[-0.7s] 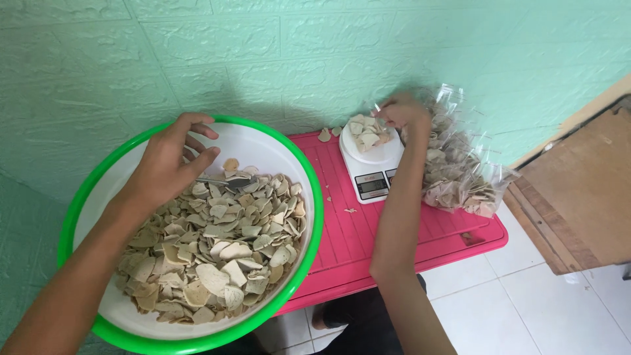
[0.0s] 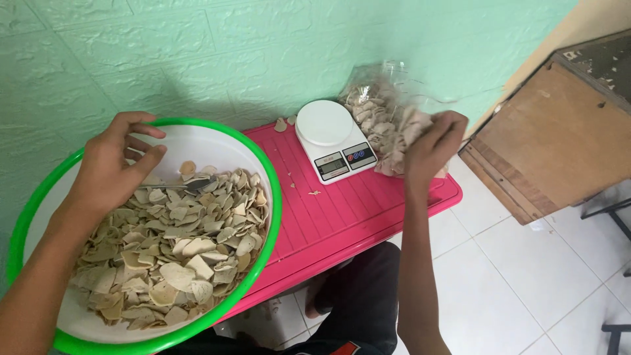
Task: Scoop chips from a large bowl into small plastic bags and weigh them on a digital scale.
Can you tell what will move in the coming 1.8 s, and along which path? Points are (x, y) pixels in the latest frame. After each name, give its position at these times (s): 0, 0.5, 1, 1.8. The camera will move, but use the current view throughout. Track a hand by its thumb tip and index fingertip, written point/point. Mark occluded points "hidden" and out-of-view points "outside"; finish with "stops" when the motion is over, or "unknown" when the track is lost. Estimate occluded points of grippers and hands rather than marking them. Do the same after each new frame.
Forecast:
small clear plastic bag of chips: (410, 133) (438, 156) (428, 156) (431, 158)
right hand: (446, 117)/(434, 119) (471, 151)/(459, 156) (457, 147)/(447, 155) (468, 150)/(455, 158)

